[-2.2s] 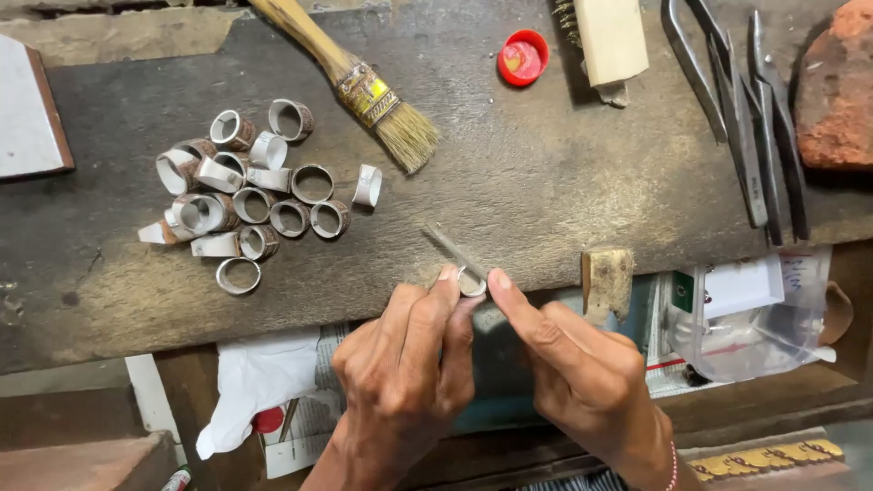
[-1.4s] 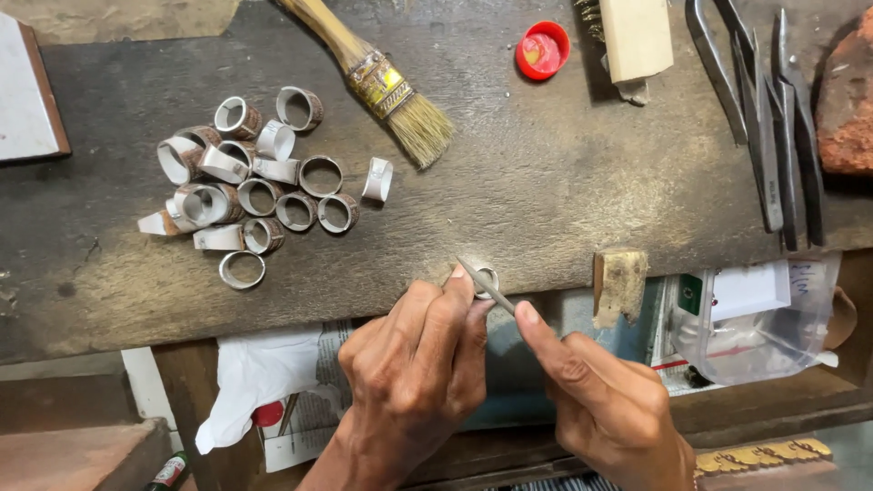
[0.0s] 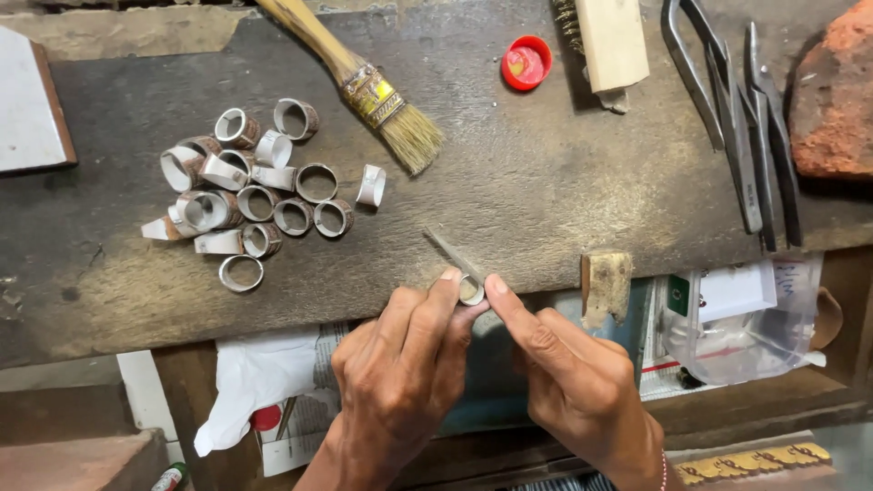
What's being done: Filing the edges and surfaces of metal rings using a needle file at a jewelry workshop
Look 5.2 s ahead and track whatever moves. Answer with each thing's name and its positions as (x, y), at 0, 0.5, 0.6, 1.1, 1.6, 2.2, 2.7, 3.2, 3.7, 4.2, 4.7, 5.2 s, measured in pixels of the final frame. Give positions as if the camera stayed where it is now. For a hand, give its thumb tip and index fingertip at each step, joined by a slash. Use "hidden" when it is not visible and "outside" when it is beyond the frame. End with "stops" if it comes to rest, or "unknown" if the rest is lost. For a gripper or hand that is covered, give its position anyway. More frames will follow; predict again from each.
steel needle file: (458, 259) (463, 267) (480, 278) (465, 266) (485, 274) (478, 284) (459, 267) (453, 255) (457, 258) (475, 268) (487, 280) (481, 278)
right hand: (520, 331)/(496, 287) (527, 335)/(503, 292) (543, 347)/(517, 303) (531, 334)/(507, 292) (548, 339)/(524, 303) (544, 349)/(511, 308) (519, 331)/(496, 290) (520, 323)/(492, 278) (523, 329)/(497, 285) (534, 337)/(515, 294) (547, 342)/(525, 305) (534, 340)/(514, 304)

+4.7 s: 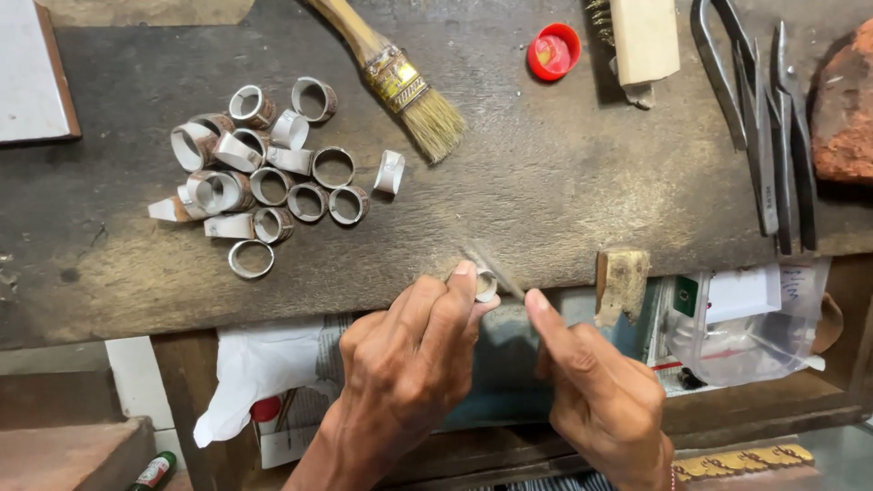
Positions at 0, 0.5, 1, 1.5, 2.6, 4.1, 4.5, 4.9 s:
steel needle file: (499, 277) (493, 275) (488, 264) (487, 266) (477, 262) (497, 266) (483, 261) (472, 252)
right hand: (558, 341)/(539, 303) (544, 339)/(527, 302) (555, 332)/(528, 297) (540, 339)/(518, 295) (543, 327)/(513, 289) (557, 338)/(540, 295) (541, 333)/(518, 293) (532, 327)/(515, 283)

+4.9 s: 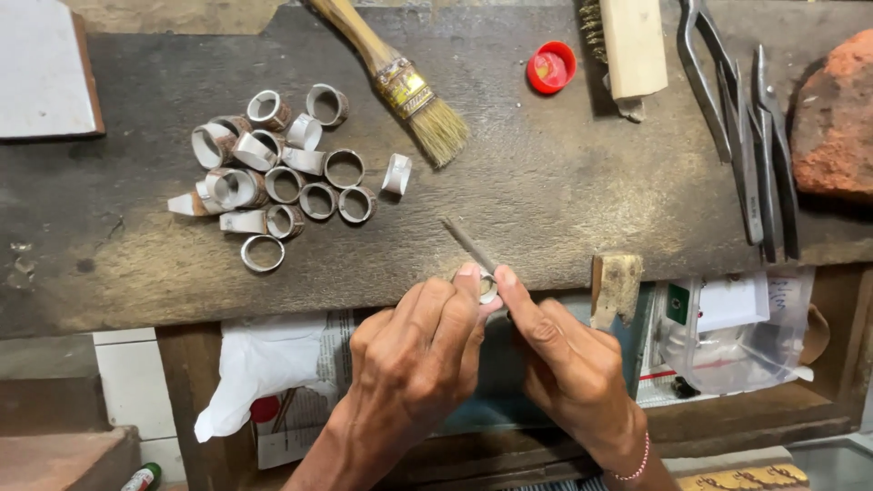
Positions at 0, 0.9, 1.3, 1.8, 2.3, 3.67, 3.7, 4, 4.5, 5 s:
silver ring: (486, 288) (511, 330) (533, 346) (527, 347) (526, 345) (518, 356) (517, 355) (515, 355) (515, 343) (521, 347)
steel needle file: (473, 250) (535, 314) (516, 309) (511, 314) (510, 313) (506, 312) (506, 312) (498, 312) stops
left hand: (475, 298)/(475, 271) (514, 344)/(503, 312) (539, 378)/(529, 342) (533, 371)/(532, 342) (535, 374)/(524, 344) (542, 390)/(509, 363) (543, 390)/(509, 367) (538, 388)/(514, 372) (538, 378)/(520, 351) (529, 375)/(521, 360)
right hand: (531, 322)/(515, 279) (554, 349)/(527, 307) (552, 355)/(543, 341) (553, 348)/(542, 350) (553, 346)/(535, 342) (544, 345)/(534, 339) (545, 343)/(535, 336) (540, 344)/(528, 334) (541, 339)/(531, 326) (542, 344)/(530, 326)

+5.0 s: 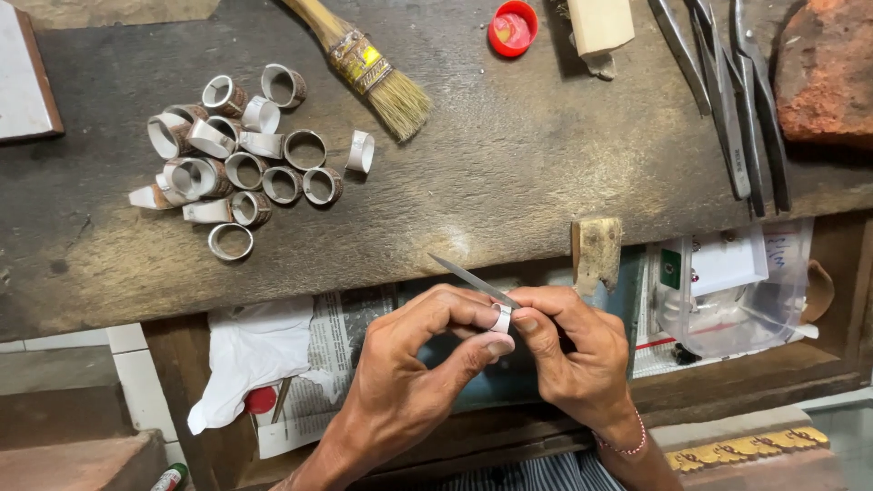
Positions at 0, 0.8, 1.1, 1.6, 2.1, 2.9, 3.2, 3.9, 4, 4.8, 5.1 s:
silver ring: (501, 319) (494, 317) (493, 318) (493, 313) (481, 297) (465, 300) (473, 294) (494, 252) (491, 248) stops
steel needle file: (477, 282) (478, 275) (473, 273) (467, 269) (473, 251) (457, 257) (468, 249) (503, 259) (500, 257) (509, 255) (490, 251)
left hand: (506, 345)/(498, 331) (503, 339)/(490, 297) (503, 337)/(501, 303) (491, 334)/(496, 290) (464, 314)/(482, 277) (477, 328)/(461, 283) (488, 321)/(469, 275) (489, 275)/(492, 226) (486, 274)/(479, 227) (498, 259)/(482, 236) (497, 261)/(477, 235)
right hand: (524, 315)/(513, 299) (519, 312)/(507, 293) (518, 315)/(509, 291) (517, 316)/(507, 292) (523, 300)/(517, 271) (500, 305)/(503, 269) (510, 300)/(509, 267) (543, 314)/(534, 276) (539, 313)/(534, 276) (539, 317)/(539, 271) (534, 308)/(518, 267)

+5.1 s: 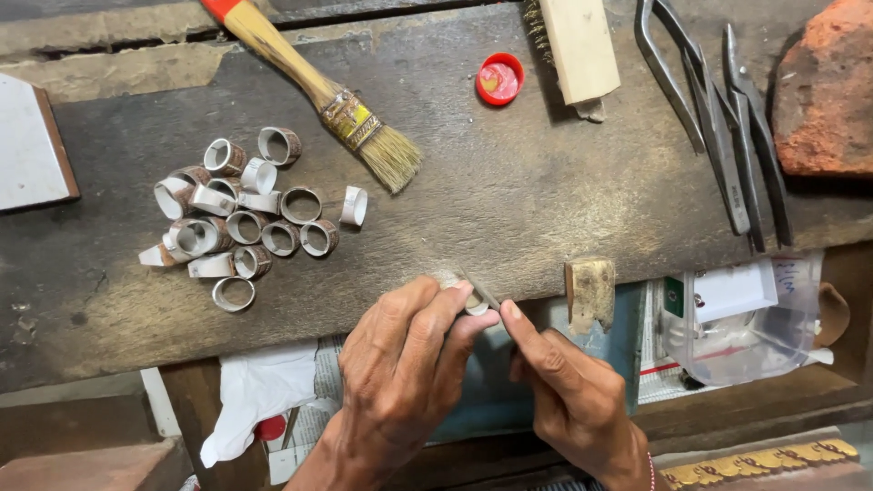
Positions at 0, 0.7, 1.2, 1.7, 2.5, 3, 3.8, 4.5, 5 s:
steel needle file: (484, 293) (483, 288) (472, 277) (485, 292) (459, 282) (471, 295) (468, 285) stops
left hand: (485, 317)/(464, 291) (488, 315)/(464, 284) (477, 316)/(464, 287) (485, 316)/(465, 293) (462, 330)/(448, 298) (472, 315)/(450, 301) (474, 317)/(452, 292) (469, 323)/(451, 295) (465, 322)/(451, 299)
right hand: (529, 349)/(511, 311) (536, 350)/(512, 312) (532, 340)/(505, 302) (543, 356)/(512, 319) (519, 347)/(492, 310) (526, 366)/(505, 324) (522, 368)/(504, 320) (519, 357)/(499, 315) (523, 356)/(498, 314)

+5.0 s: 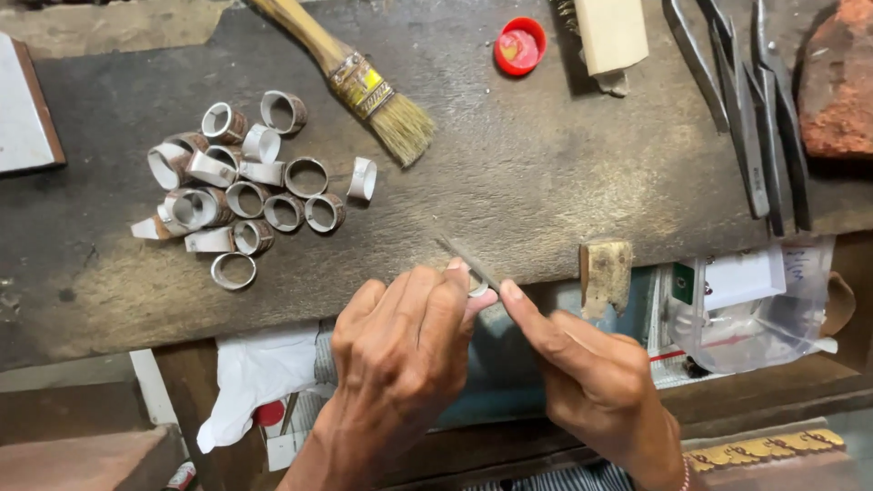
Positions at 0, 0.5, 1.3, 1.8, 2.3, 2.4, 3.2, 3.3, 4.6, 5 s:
right hand: (532, 340)/(508, 297) (540, 355)/(519, 309) (534, 329)/(506, 290) (533, 335)/(507, 294) (545, 331)/(524, 287) (553, 333)/(519, 290) (533, 327)/(502, 286) (540, 344)/(513, 300) (515, 332)/(516, 282) (515, 335)/(506, 292)

